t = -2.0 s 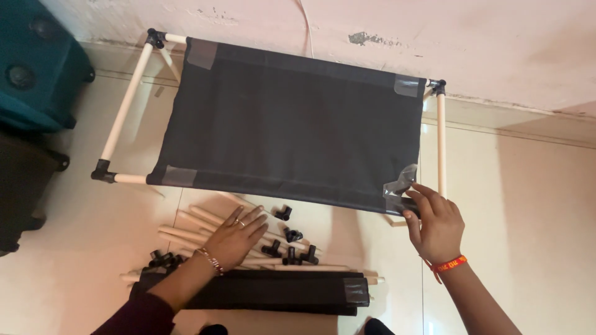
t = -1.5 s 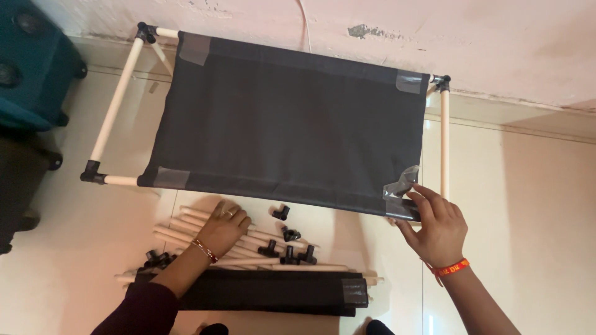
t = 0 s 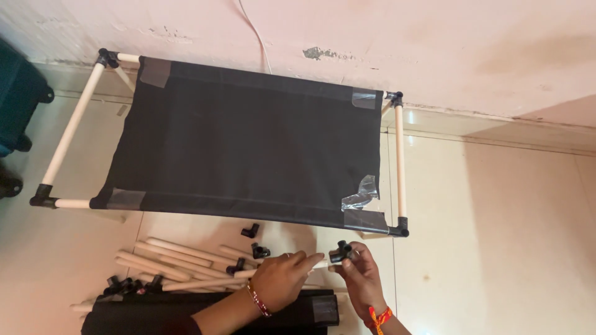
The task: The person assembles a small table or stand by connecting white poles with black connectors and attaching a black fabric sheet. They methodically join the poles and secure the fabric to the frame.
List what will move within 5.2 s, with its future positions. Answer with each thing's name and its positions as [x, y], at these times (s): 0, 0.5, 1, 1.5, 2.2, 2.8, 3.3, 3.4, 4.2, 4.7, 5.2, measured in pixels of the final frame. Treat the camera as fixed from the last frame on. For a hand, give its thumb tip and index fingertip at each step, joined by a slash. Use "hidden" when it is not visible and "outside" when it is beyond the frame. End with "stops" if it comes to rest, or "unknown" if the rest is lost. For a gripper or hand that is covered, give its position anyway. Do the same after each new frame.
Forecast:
white pole: [293, 268] [293, 272] [313, 269] [467, 244] [465, 233] [462, 230] [454, 225] [451, 223] [514, 254] [450, 70] [438, 65]
black corner connector: [342, 252] [351, 267] [387, 262] [526, 249] [515, 240] [515, 232] [512, 233] [507, 225] [595, 289] [503, 13] [488, 16]
left hand: [307, 276]/[320, 257] [315, 280]/[329, 261] [338, 277]/[359, 243] [316, 233]/[343, 211] [314, 230]/[342, 211] [314, 228]/[341, 211] [315, 225]/[342, 209] [316, 225]/[341, 208] [322, 224]/[337, 210] [319, 225]/[335, 214] [331, 226]/[338, 216]
right hand: [344, 259]/[345, 248] [349, 272]/[342, 261] [379, 269]/[375, 257] [515, 246]/[543, 229] [504, 237]/[531, 217] [507, 231]/[528, 208] [493, 230]/[516, 214] [488, 226]/[513, 204] [496, 235]/[472, 238] [458, 43]/[449, 57] [442, 42]/[437, 58]

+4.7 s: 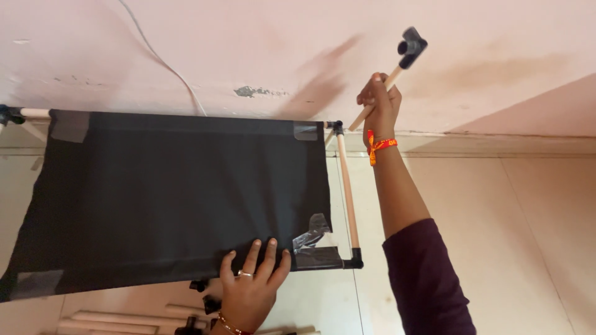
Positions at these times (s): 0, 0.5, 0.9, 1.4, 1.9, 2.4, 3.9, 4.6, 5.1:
white pole: [375, 99] [364, 93] stops
black corner connector: [411, 47] [398, 47] [396, 42] [390, 51] [389, 55] [393, 48] stops
white pole: [188, 312] [188, 312] [188, 312] [188, 312] [188, 312] [188, 312] [188, 312] [246, 313] [254, 306]
black corner connector: [198, 285] [198, 285] [198, 285] [198, 285] [198, 285] [198, 285] [180, 282] [195, 287] [214, 285]
left hand: [267, 269]/[283, 254] [281, 267]/[287, 256] [280, 270]/[286, 257] [285, 269]/[287, 258] [284, 269]/[285, 258] [284, 270]/[295, 256] [183, 260]/[192, 268] [198, 267]/[202, 266] [210, 265]/[216, 262]
right hand: [377, 74]/[372, 87] [365, 73]/[362, 88] [362, 71]/[361, 82] [363, 69]/[362, 96] [360, 74]/[361, 98] [341, 139]/[360, 123] [265, 324]/[247, 319] [293, 311]/[279, 308] [299, 305]/[295, 304]

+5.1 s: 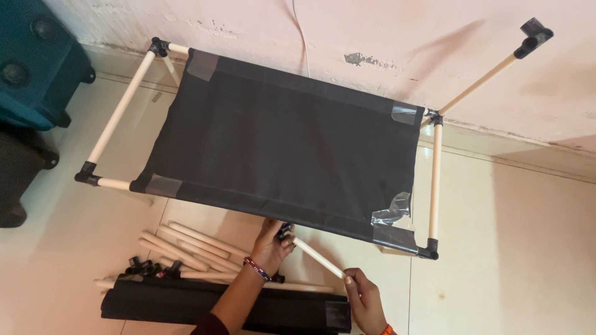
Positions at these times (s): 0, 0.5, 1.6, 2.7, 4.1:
white pole: [319, 259] [325, 261] [331, 266] [494, 275] [520, 258]
black corner connector: [285, 232] [285, 240] [292, 246] [554, 304] [549, 288]
left hand: [278, 217]/[281, 217] [274, 219]/[296, 241] [286, 222]/[304, 248] [376, 258]/[373, 224] [357, 229]/[366, 215]
right hand: [348, 277]/[343, 276] [350, 279]/[350, 275] [357, 283]/[359, 273] [463, 292]/[467, 294] [486, 278]/[463, 276]

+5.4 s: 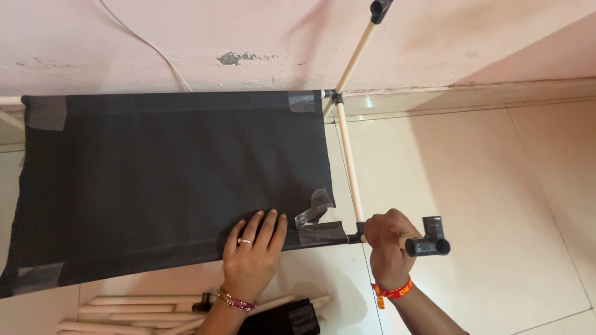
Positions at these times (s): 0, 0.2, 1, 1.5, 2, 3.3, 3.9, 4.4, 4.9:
white pole: [386, 241] [387, 244] [388, 248] [394, 255] [391, 259] outside stops
black corner connector: [429, 239] [432, 238] [438, 234] [449, 231] [449, 230] [409, 267] stops
white pole: hidden hidden hidden hidden hidden [245, 296] [222, 291] [210, 298] [190, 318]
black corner connector: hidden hidden hidden hidden hidden [175, 299] [165, 294] [165, 291] [146, 311]
left hand: [274, 233]/[281, 217] [275, 234]/[283, 217] [281, 238]/[289, 221] [236, 279]/[254, 257] [190, 279]/[203, 272] [172, 317]/[180, 286] [167, 306]/[172, 284] [156, 299]/[170, 286] [148, 300]/[149, 305]
right hand: [389, 219]/[387, 240] [391, 216]/[387, 237] [388, 220]/[383, 238] [389, 212]/[388, 234] [385, 208]/[385, 233] [272, 313]/[264, 301] [241, 296]/[243, 288] [230, 304]/[230, 294] [213, 327]/[212, 323]

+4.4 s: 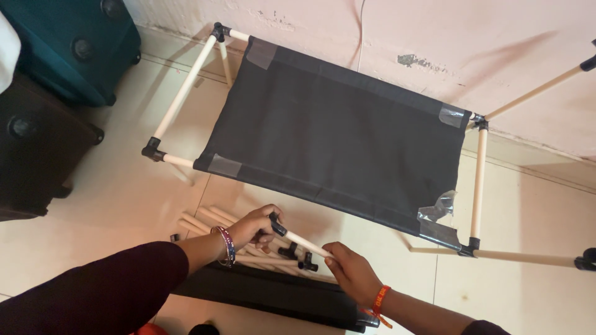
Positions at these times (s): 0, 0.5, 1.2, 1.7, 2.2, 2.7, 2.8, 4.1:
white pole: [310, 247] [300, 253] [307, 187] [269, 76] outside outside outside outside
black corner connector: [277, 224] [272, 230] [297, 134] outside outside outside outside outside
left hand: [270, 227]/[280, 223] [277, 222]/[275, 226] [293, 155]/[274, 136] [281, 35]/[284, 39] outside outside outside outside
right hand: [328, 259]/[325, 252] [321, 267]/[314, 265] [319, 210]/[310, 202] [277, 193]/[285, 165] [283, 195]/[278, 165] [284, 198]/[280, 167] [284, 198]/[279, 166] [288, 192]/[278, 166]

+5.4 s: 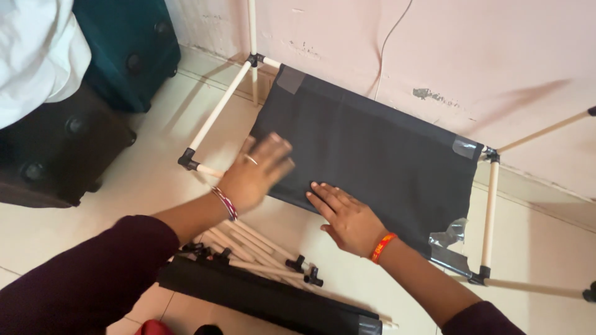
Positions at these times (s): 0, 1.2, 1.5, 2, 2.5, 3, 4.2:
black corner connector: [296, 264] [300, 260] [291, 249] [281, 247] [269, 244] hidden hidden
white pole: [261, 238] [261, 238] [259, 211] [245, 218] [250, 223] [252, 226] [256, 230]
left hand: [273, 179]/[292, 159] [285, 269]/[302, 273] [281, 254]/[292, 259] [273, 242]/[282, 247] [265, 247]/[271, 245] [243, 238]/[248, 238] [219, 214]/[227, 212]

